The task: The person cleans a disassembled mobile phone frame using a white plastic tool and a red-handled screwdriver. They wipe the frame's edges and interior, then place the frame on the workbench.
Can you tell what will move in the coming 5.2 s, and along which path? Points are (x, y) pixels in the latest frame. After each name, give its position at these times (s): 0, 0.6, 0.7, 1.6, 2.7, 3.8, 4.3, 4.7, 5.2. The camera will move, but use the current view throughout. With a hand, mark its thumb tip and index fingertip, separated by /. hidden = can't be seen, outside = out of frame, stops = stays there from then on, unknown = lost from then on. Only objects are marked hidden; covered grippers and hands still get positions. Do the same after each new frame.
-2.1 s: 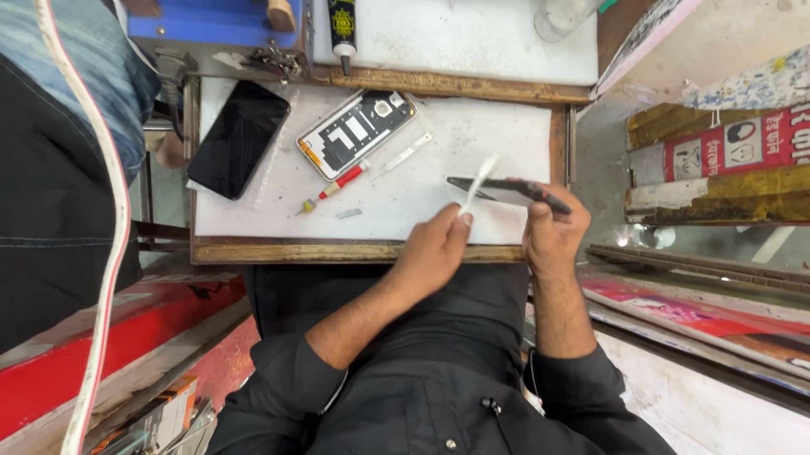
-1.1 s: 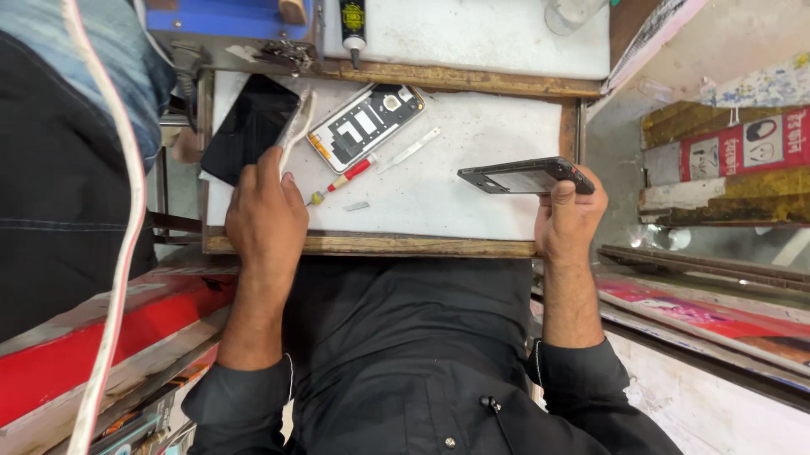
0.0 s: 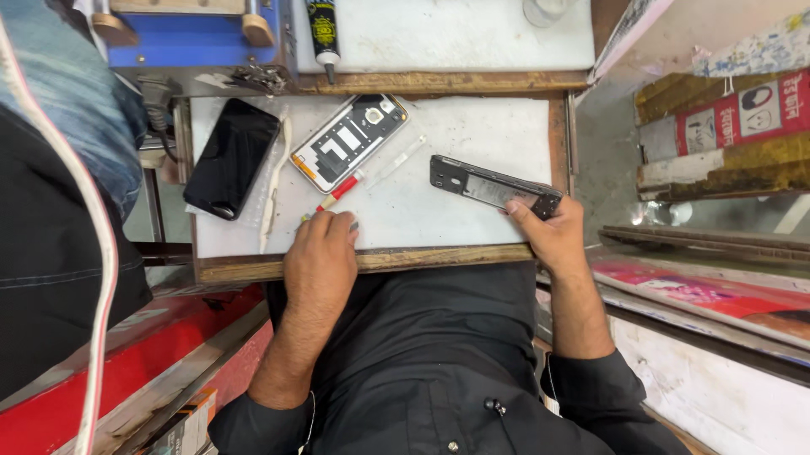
black phone frame: (495, 187) (460, 207) (471, 213) (463, 201) (464, 204) (461, 201) (469, 203) (475, 204) (465, 209)
small metal blade: (353, 226) (416, 227) (441, 232) (437, 194) (457, 205) (460, 210) (457, 204) hidden hidden
left hand: (354, 235)/(347, 219) (417, 231)/(412, 228) (445, 231)/(444, 221) (441, 196)/(438, 192) (465, 209)/(462, 208) (461, 210)/(458, 208) (459, 206)/(458, 206) (509, 231)/(505, 227) (455, 203)/(448, 196)
right hand: (513, 208)/(516, 204) (476, 228)/(474, 206) (481, 233)/(482, 210) (473, 221)/(474, 201) (479, 223)/(479, 202) (475, 224)/(474, 200) (481, 226)/(481, 202) (490, 227)/(488, 203) (476, 231)/(476, 209)

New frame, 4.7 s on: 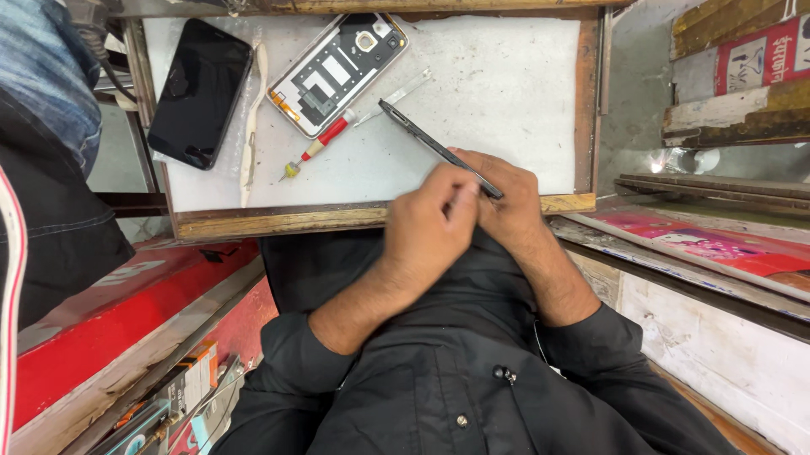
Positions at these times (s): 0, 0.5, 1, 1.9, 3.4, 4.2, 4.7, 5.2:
black phone frame: (440, 149) (427, 155) (419, 155) (428, 140) (428, 139) (431, 134) (451, 152) (428, 149)
white toothbrush: (251, 123) (251, 123) (251, 123) (226, 129) (379, 144) (393, 160) (375, 126) (351, 138)
left hand: (471, 184)/(467, 178) (404, 147)/(395, 139) (469, 213)/(465, 205) (240, 153)/(213, 141) (385, 196)/(388, 159) (394, 192)/(400, 152) (387, 151)/(380, 128) (359, 164)/(356, 145)
right hand: (458, 177)/(455, 148) (440, 182)/(440, 156) (433, 184)/(433, 156) (440, 168)/(443, 142) (443, 170)/(444, 143) (447, 164)/(447, 139) (469, 165)/(466, 140) (421, 152)/(424, 135)

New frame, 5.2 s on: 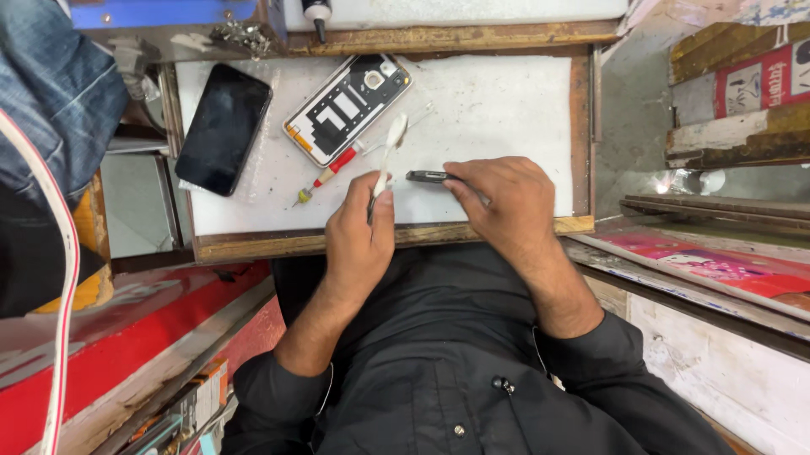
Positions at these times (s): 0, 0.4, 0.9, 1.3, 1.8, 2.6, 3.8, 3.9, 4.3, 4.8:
white toothbrush: (383, 171) (387, 202) (370, 194) (401, 206) (298, 172) stops
left hand: (387, 193)/(384, 176) (392, 220)/(383, 199) (378, 217)/(370, 199) (387, 225)/(384, 203) (352, 198)/(349, 178) (406, 187)/(401, 173) (409, 182)/(407, 170) (405, 180)/(403, 167) (396, 182)/(406, 165) (394, 184)/(408, 165)

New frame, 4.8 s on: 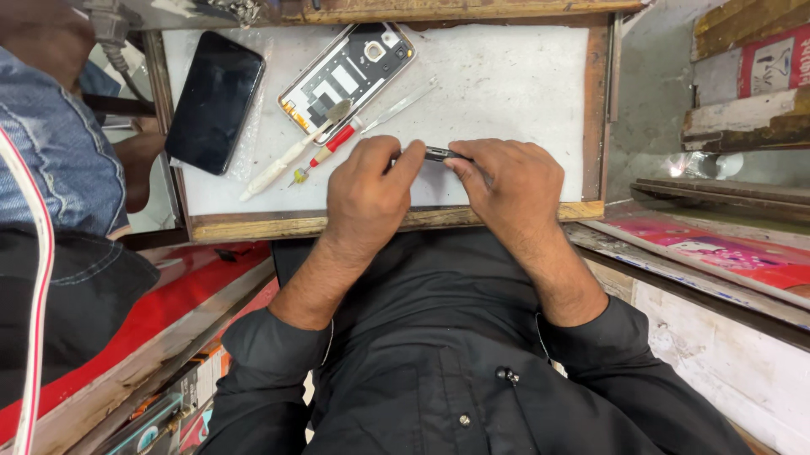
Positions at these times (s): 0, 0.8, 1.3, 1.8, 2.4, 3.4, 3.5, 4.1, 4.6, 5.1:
black phone frame: (453, 157) (455, 156) (471, 141) (475, 139) (474, 139) (474, 138) (500, 155) (505, 165) (502, 160) (497, 162)
white toothbrush: (296, 149) (296, 149) (300, 146) (432, 167) (433, 171) (427, 121) (455, 125) (454, 162) (433, 187) (275, 146)
left hand: (399, 163)/(415, 143) (416, 166)/(425, 148) (298, 167)/(281, 143) (421, 194)/(418, 159) (412, 187)/(409, 162) (437, 155)/(424, 119) (449, 152)/(449, 123) (439, 190)/(436, 160) (416, 207)/(415, 183) (369, 171)/(372, 154)
right hand: (445, 164)/(454, 149) (451, 160)/(460, 146) (467, 148)/(478, 130) (473, 149)/(485, 135) (475, 146)/(485, 132) (486, 156)/(498, 132) (493, 162)/(505, 128) (488, 166)/(496, 130) (484, 161)/(492, 128) (481, 161)/(484, 130)

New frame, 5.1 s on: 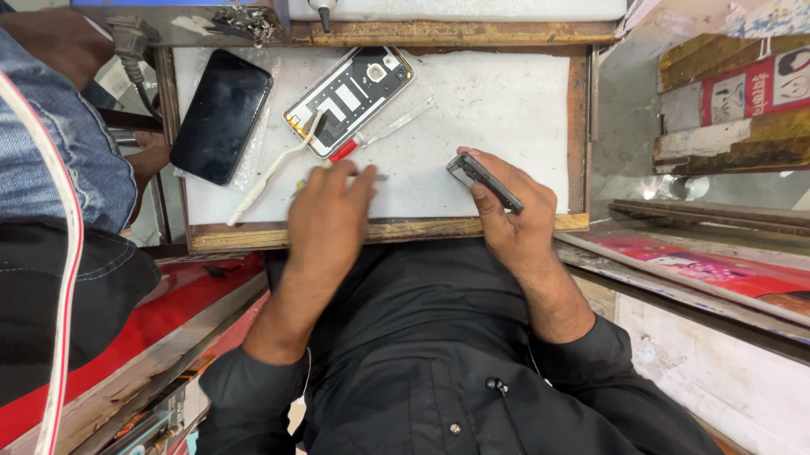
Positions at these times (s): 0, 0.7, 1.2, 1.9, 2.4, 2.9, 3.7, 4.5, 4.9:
black phone frame: (485, 182) (476, 186) (475, 189) (464, 201) (457, 201) (456, 196) (455, 197) (452, 204) (451, 204)
small metal blade: (378, 177) (436, 166) (436, 164) (424, 177) (417, 181) (416, 188) (432, 195) (431, 203) (431, 206)
left hand: (363, 189)/(365, 174) (432, 170)/(427, 154) (436, 168)/(431, 156) (429, 184)/(420, 176) (422, 185)/(419, 180) (429, 191)/(426, 184) (437, 200)/(433, 199) (435, 209)/(434, 208) (435, 213)/(433, 210)
right hand: (470, 181)/(473, 152) (457, 184)/(459, 156) (456, 188)/(458, 158) (443, 190)/(445, 162) (439, 194)/(439, 166) (440, 193)/(440, 165) (443, 191)/(441, 160) (444, 197)/(438, 168) (441, 198)/(438, 169)

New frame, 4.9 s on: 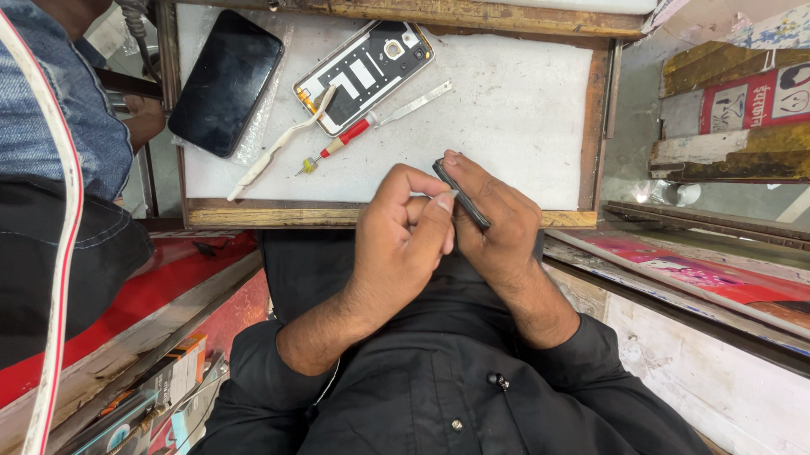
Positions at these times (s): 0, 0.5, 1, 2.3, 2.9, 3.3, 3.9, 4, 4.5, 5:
black phone frame: (462, 193) (464, 191) (465, 189) (499, 165) (490, 172) (489, 175) (494, 177) (497, 179) (513, 186) (501, 167)
white toothbrush: (281, 140) (281, 140) (281, 140) (281, 140) (343, 192) (457, 212) (411, 148) (463, 207) (443, 179) (458, 183)
small metal blade: (444, 195) (457, 202) (458, 204) (385, 160) (372, 170) stops
left hand: (447, 202)/(445, 199) (457, 205)/(455, 204) (462, 211)/(458, 208) (395, 165)/(385, 147) (344, 210)/(335, 182) (417, 217)/(414, 195) (411, 195)/(412, 174) (425, 205)/(429, 185) (428, 204)/(435, 206) (451, 199)/(449, 203)
right hand: (451, 187)/(452, 157) (458, 184)/(455, 153) (461, 188)/(457, 153) (485, 164)/(499, 134) (472, 171)/(482, 141) (478, 175)/(483, 145) (480, 177)/(486, 147) (486, 176)/(492, 146) (513, 192)/(512, 159) (541, 190)/(524, 162)

